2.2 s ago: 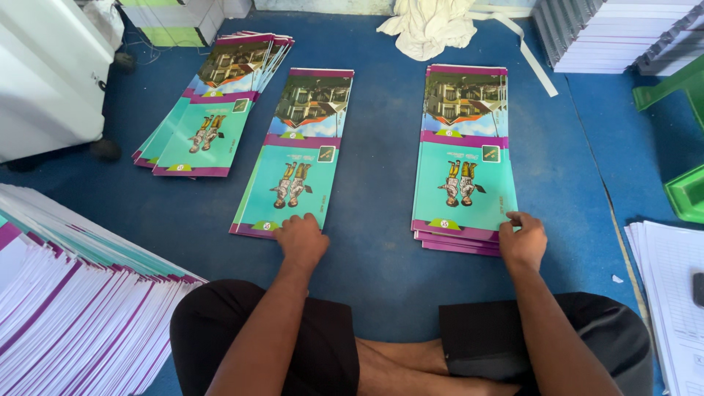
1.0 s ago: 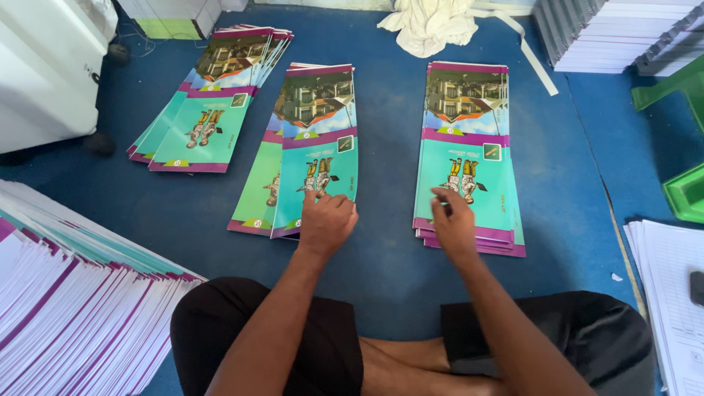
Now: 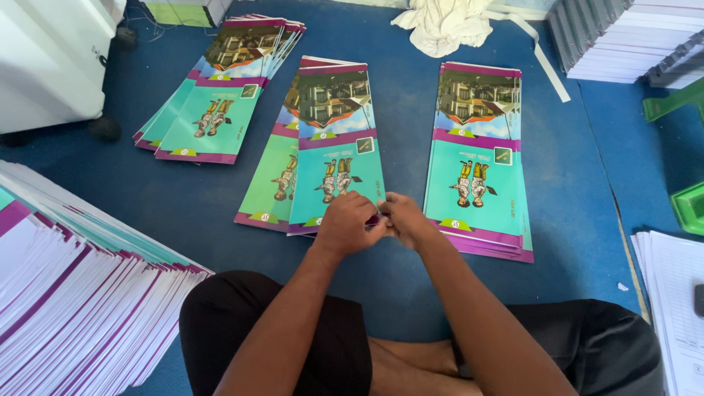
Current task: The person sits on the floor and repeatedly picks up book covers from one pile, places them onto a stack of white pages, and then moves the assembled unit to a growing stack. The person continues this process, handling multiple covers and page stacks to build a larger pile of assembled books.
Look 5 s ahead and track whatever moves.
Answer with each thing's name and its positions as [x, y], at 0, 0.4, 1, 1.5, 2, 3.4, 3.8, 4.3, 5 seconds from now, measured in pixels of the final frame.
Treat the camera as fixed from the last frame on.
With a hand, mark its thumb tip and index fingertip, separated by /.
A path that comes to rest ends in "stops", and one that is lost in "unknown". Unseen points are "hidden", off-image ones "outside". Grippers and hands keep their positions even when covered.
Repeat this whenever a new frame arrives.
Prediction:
teal and purple book cover: [336, 148] [367, 138] [451, 124] [488, 138] [487, 149] stops
green and purple book cover: [277, 165] [277, 165] [277, 165] [277, 165] [277, 165] [349, 139] [345, 140] [332, 144] [339, 143]
left hand: [381, 221]/[372, 217] [372, 211]/[368, 211] [375, 211]/[371, 212] [373, 211]/[369, 210] [355, 221]/[349, 195] [353, 199]/[345, 203] [362, 195]/[355, 194] [368, 202]/[361, 198] [390, 222]/[377, 210]
right hand: [381, 200]/[372, 199] [411, 205]/[411, 195] [488, 208]/[486, 195] [518, 220]/[516, 209] [519, 222]/[524, 216] [525, 224]/[528, 213] [481, 210]/[481, 199] [383, 185]/[373, 195] [384, 195]/[376, 189]

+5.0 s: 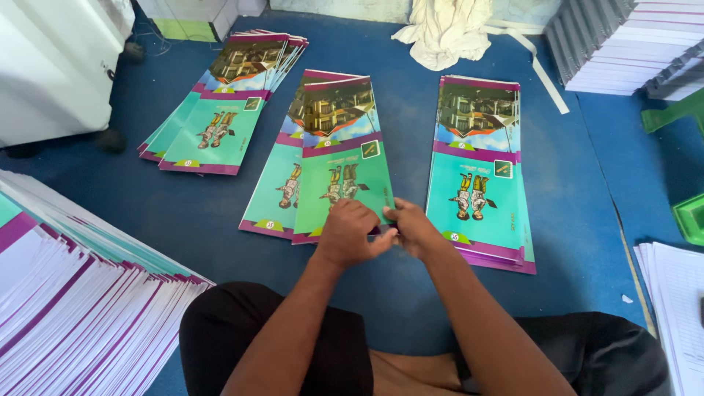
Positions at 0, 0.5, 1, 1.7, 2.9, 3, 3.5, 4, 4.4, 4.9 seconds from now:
green and purple book cover: [341, 157] [414, 129] [476, 139] [483, 159] [477, 162] stops
teal and purple book cover: [279, 165] [279, 165] [279, 165] [279, 165] [333, 146] [335, 145] [336, 150] [330, 153] [337, 162] [353, 158]
left hand: [391, 234]/[377, 222] [377, 208]/[363, 220] [374, 203]/[359, 221] [325, 239]/[315, 222] [338, 214]/[329, 216] [342, 209]/[332, 213] [358, 205]/[352, 207] [364, 211]/[356, 213] [382, 229]/[373, 228] [392, 229]/[368, 228]
right hand: [385, 207]/[377, 201] [455, 201]/[452, 190] [513, 215]/[508, 206] [516, 229]/[515, 220] [525, 232]/[529, 223] [525, 232]/[528, 223] [492, 225]/[493, 213] [398, 211]/[396, 207] [376, 203]/[367, 218] [398, 216]/[394, 209]

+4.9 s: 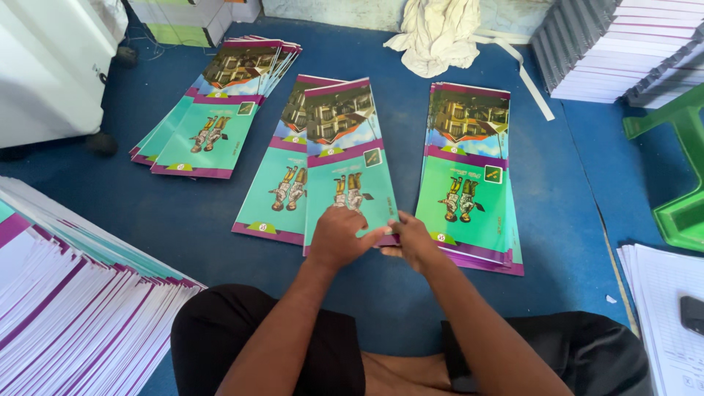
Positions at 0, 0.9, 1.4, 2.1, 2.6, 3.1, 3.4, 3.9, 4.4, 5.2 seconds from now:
teal and purple book cover: [347, 162] [451, 148] [465, 165] stops
teal and purple book cover: [282, 165] [282, 165] [282, 165] [282, 165] [282, 165] [282, 165] [333, 151] [337, 148] [335, 154] [335, 164]
left hand: [385, 232]/[361, 231] [368, 212]/[350, 231] [348, 214]/[337, 223] [329, 246]/[305, 229] [316, 245]/[308, 235] [323, 246]/[315, 230] [318, 238]/[318, 222] [337, 222]/[337, 222] [354, 219]/[360, 206] [381, 228]/[384, 196]
right hand: [391, 220]/[386, 213] [486, 226]/[484, 217] [493, 233]/[494, 231] [509, 233]/[515, 229] [511, 236]/[512, 226] [508, 236]/[508, 227] [506, 237]/[508, 227] [504, 236]/[505, 226] [457, 224]/[458, 213] [379, 209]/[368, 219]

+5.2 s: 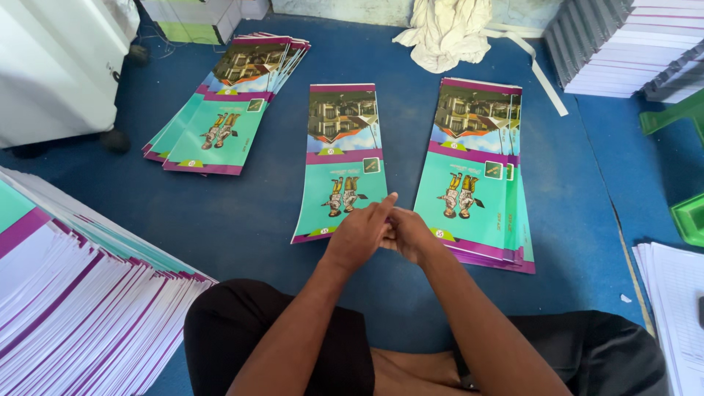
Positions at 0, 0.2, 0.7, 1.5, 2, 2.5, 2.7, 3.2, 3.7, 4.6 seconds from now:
teal and purple book cover: [343, 162] [346, 159] [395, 149] [461, 156] [471, 161] [469, 153] stops
pile of teal book covers: [225, 105] [225, 105] [225, 105] [225, 105] [225, 105] [225, 105] [225, 105] [225, 105] [224, 87] [224, 83]
left hand: [389, 226]/[392, 194] [396, 239]/[398, 205] [375, 203]/[362, 195] [372, 209]/[364, 204] [364, 207]/[357, 204] [315, 191]/[314, 191] [302, 189]/[298, 192] [245, 162]/[246, 180] [216, 141]/[216, 153] [198, 126]/[199, 140]
right hand: [387, 207]/[376, 217] [391, 210]/[382, 211] [438, 209]/[436, 198] [506, 221]/[507, 211] [518, 233]/[522, 228] [503, 221]/[509, 209] [471, 210]/[474, 200] [444, 199]/[454, 194] [444, 197]/[454, 190] [444, 194]/[452, 188]

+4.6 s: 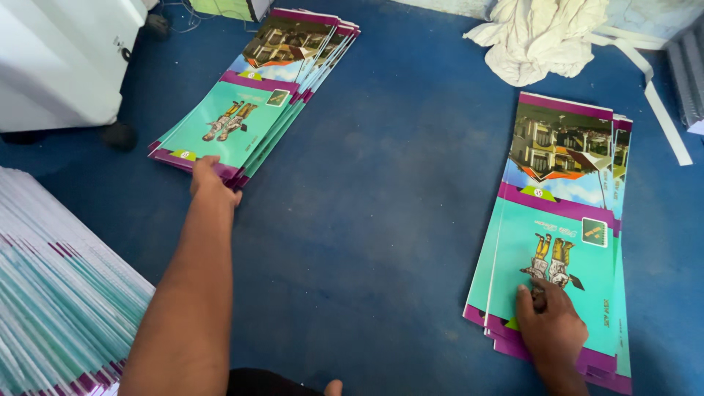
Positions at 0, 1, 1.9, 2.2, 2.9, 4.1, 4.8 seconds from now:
pile of teal book covers: [255, 97] [266, 99] [303, 182] [313, 192] stops
teal and purple book cover: hidden hidden hidden hidden [306, 218] [299, 204] [365, 201]
left hand: [216, 155]/[218, 166] [243, 172]/[233, 178] [327, 285]/[310, 285] [341, 299]/[324, 302] [322, 271]/[319, 266] [291, 245]/[286, 238] [305, 246]/[299, 238]
right hand: [524, 291]/[536, 283] [525, 293]/[538, 284] [530, 312]/[545, 300] [522, 315]/[540, 298] [491, 305]/[510, 285] [352, 290]/[359, 293] [411, 318]/[409, 289]

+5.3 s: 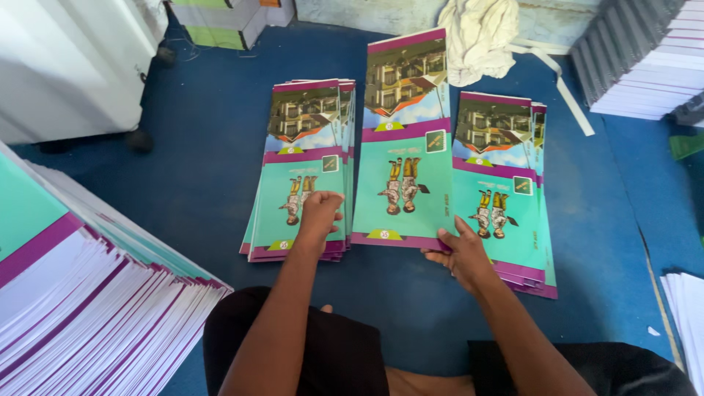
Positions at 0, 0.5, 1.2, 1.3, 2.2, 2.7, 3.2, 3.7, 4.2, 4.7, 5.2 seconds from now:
teal and purple book cover: [405, 141] [470, 147] [502, 179] stops
teal and purple book cover: [300, 165] [300, 165] [300, 165] [300, 165] [300, 165] [312, 166] [323, 169] [333, 167] [334, 175] [364, 163] [435, 147]
left hand: [341, 197]/[339, 199] [373, 207]/[367, 207] [367, 215]/[358, 213] [362, 215]/[352, 212] [360, 245]/[330, 224] [368, 227]/[354, 226] [379, 222]/[367, 219] [389, 224]/[372, 210] [378, 227]/[379, 218] [369, 212]/[369, 200] [366, 215]/[362, 192]
right hand: [441, 229]/[439, 214] [498, 241]/[505, 226] [526, 256]/[531, 244] [526, 256]/[531, 248] [552, 252]/[560, 251] [538, 241]/[539, 239] [456, 230]/[445, 228] [407, 203]/[375, 217] [386, 233]/[376, 230] [418, 241]/[423, 227] [488, 237]/[495, 220]

